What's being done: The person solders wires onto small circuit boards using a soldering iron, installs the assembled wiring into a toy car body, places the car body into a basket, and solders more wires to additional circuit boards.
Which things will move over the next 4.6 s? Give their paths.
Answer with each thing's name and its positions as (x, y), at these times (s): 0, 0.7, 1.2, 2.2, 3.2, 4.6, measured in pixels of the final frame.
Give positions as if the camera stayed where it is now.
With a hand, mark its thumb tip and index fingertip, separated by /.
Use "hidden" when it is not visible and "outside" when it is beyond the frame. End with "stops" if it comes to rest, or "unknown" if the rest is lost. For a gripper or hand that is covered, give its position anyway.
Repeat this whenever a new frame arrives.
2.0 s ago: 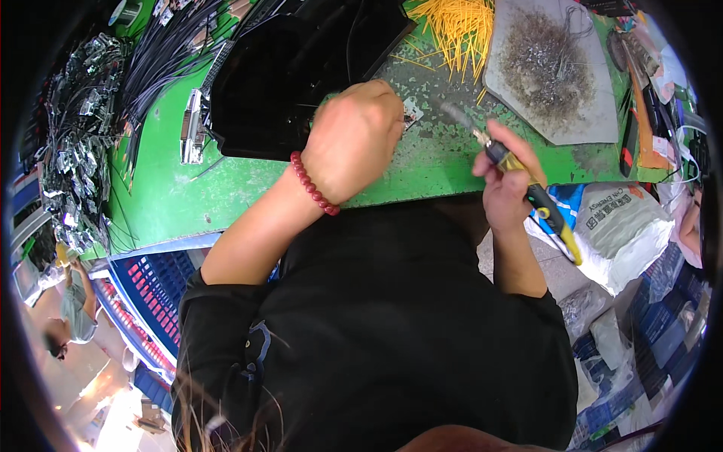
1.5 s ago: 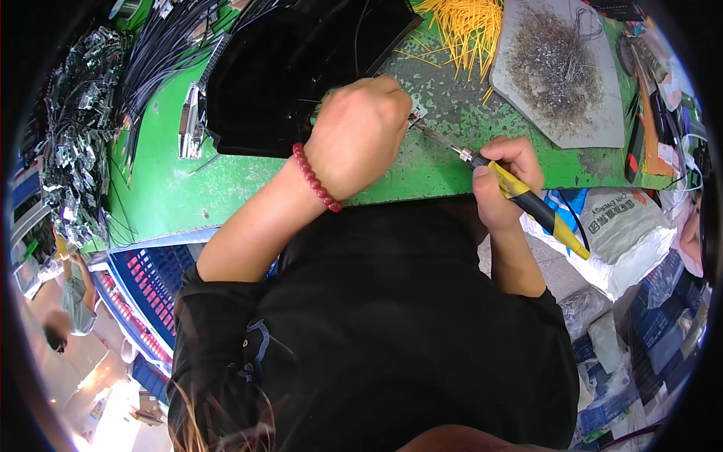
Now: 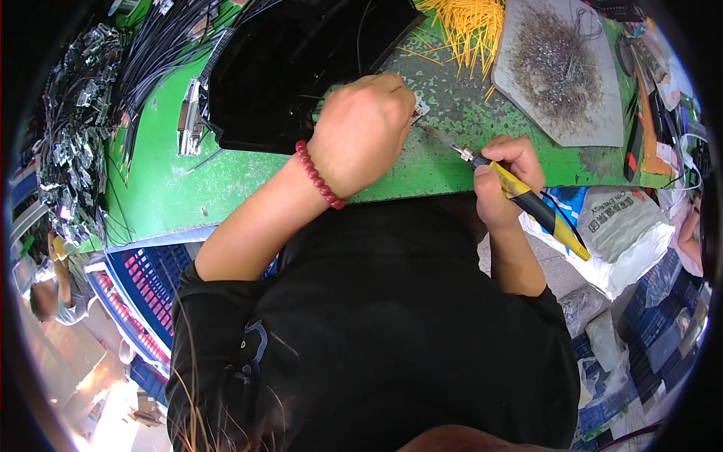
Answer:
yellow and black soldering iron: (508, 184) (502, 184) (516, 187) (458, 137) (564, 190) (460, 159)
black toy car body: (300, 66) (300, 66) (300, 66) (300, 66) (380, 59) (270, 306)
chrome toy light bar with wires: (191, 116) (191, 116) (191, 116) (191, 116) outside (247, 290)
small circuit board with wires: (419, 108) (419, 108) (419, 108) (375, 93) (522, 132) hidden
left hand: (401, 113)/(398, 112) (399, 115)/(399, 113) (400, 114)/(400, 113) (350, 126)/(357, 72) outside (277, 314)/(276, 318)
right hand: (474, 167)/(489, 156) (466, 165)/(479, 154) (483, 169)/(494, 160) (388, 100)/(401, 79) (528, 143)/(581, 142) (401, 118)/(403, 77)

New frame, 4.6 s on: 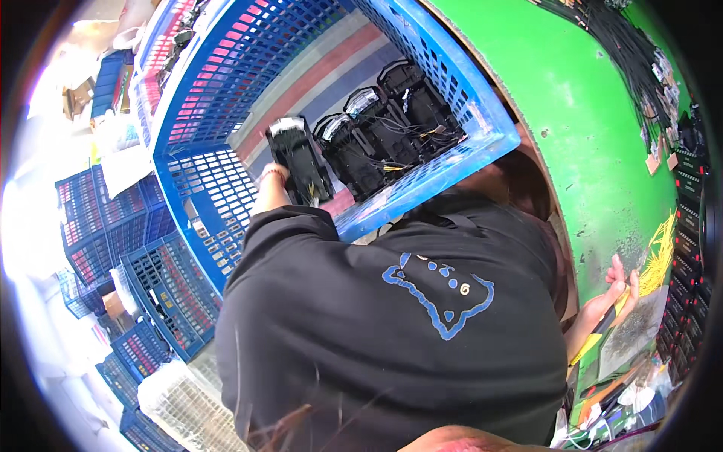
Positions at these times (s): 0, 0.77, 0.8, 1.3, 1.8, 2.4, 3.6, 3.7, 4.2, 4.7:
yellow and black soldering iron: (608, 316) (606, 295) (608, 296) (605, 310) (624, 306) (615, 283) (595, 374) (586, 381) (592, 383) (594, 379)
black toy car body: (299, 164) (320, 175) (320, 175) hidden hidden hidden hidden hidden hidden hidden
small circuit board with black wire: hidden hidden hidden (643, 137) (633, 191) (609, 255) (614, 269) stops
left hand: (287, 173)/(279, 173) (304, 94)/(291, 93) (311, 70)/(301, 66) (637, 134)/(637, 129) (640, 198)/(646, 203) (590, 127)/(593, 126) (628, 269)/(633, 266) (628, 267)/(632, 266) (609, 273)/(615, 277) (602, 259)/(610, 265)
right hand: (623, 281)/(633, 269) (611, 263)/(621, 255) (613, 267)/(624, 258) (609, 285)/(617, 278) (625, 276)/(640, 279) (616, 263)/(631, 260) (602, 372)/(612, 354) (595, 379)/(603, 362) (604, 366)/(605, 369) (607, 361)/(608, 364)

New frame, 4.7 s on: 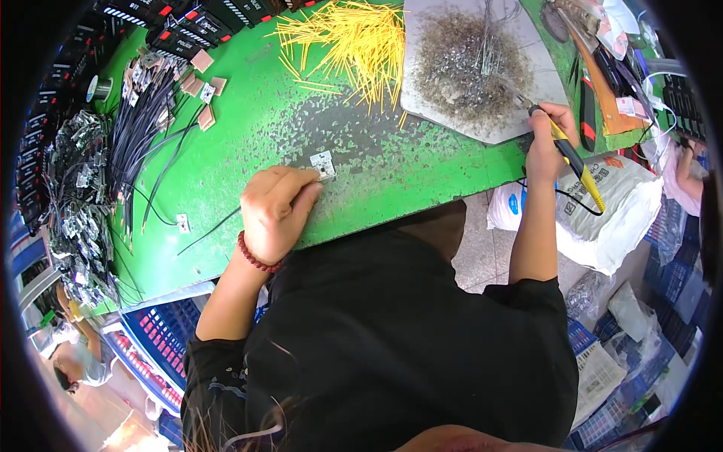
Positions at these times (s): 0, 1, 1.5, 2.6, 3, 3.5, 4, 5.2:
yellow and black soldering iron: (558, 138) (418, 194) (415, 196) (459, 184) (442, 193) (423, 199) (427, 202) (398, 171)
short yellow wire: hidden (313, 171) (315, 172) (299, 188) stops
short yellow wire: hidden hidden hidden (331, 91) (312, 183) (317, 180) (316, 179) (302, 190)
left hand: (313, 186)/(314, 179) (314, 179)/(309, 181) (317, 178)/(311, 180) (323, 86)/(317, 83) (309, 187)/(304, 185) (313, 180)/(308, 183) (314, 179)/(309, 182) (92, 275)/(80, 270)
right hand: (535, 110)/(540, 107) (384, 192)/(394, 176) (379, 192)/(387, 179) (429, 174)/(440, 159) (411, 186)/(422, 169) (390, 193)/(399, 181) (391, 196)/(401, 176) (367, 156)/(359, 134)

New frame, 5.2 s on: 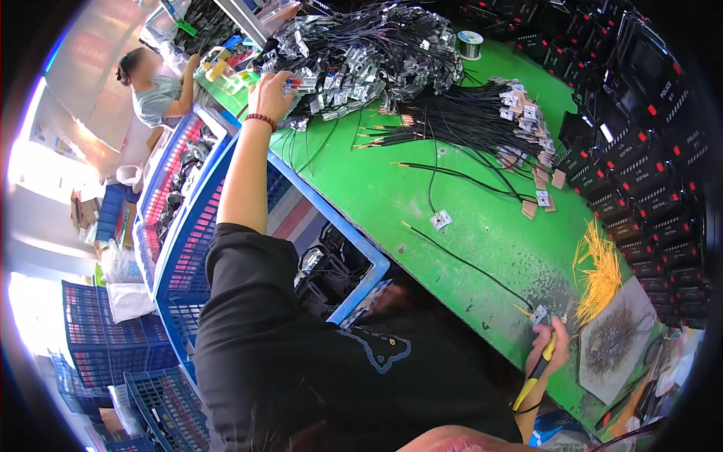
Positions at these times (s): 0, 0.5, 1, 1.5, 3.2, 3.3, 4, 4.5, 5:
yellow and black soldering iron: (547, 353) (562, 358) (620, 369) (596, 369) (553, 354) (553, 352) (551, 356) (555, 346) (596, 416)
chrome toy light bar with wires: (298, 85) (417, 90) (628, 319) (646, 279) (464, 203) stops
left hand: (289, 92)/(289, 74) (367, 107)/(377, 88) (614, 294)/(626, 297) (636, 263)/(638, 248) (531, 309)/(533, 306) (534, 317)/(535, 313) (533, 322)/(534, 319) (526, 317)/(531, 315) (522, 316)/(527, 315)
right hand: (545, 330)/(555, 317) (562, 338)/(573, 324) (609, 331)/(639, 338) (591, 329)/(612, 337) (545, 327)/(566, 321) (543, 326)/(564, 319) (543, 329)/(562, 325) (552, 323)/(563, 314) (606, 397)/(612, 390)

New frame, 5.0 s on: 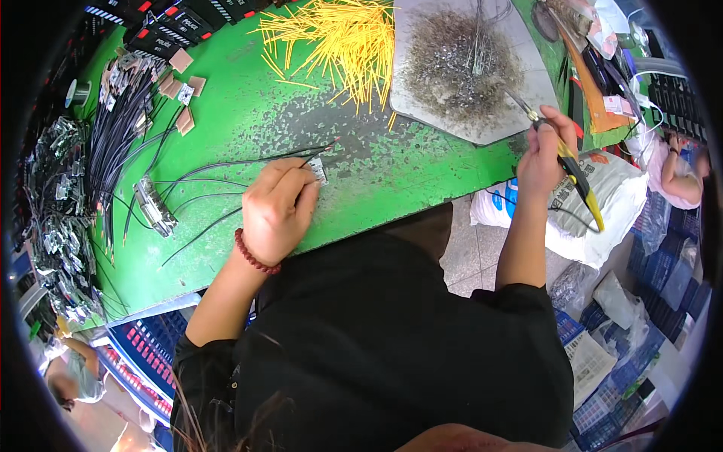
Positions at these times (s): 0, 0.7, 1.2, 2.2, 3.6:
yellow and black soldering iron: (559, 153) (557, 139) (433, 193) (425, 194) (385, 164)
left hand: (311, 184)/(309, 180) (312, 183)/(308, 179) (314, 174)/(309, 175) (314, 173)/(308, 173) (313, 180)/(305, 166)
right hand: (545, 121)/(543, 106) (538, 111)/(542, 106) (397, 189)/(408, 172) (389, 191)/(397, 175) (331, 143)/(331, 115)

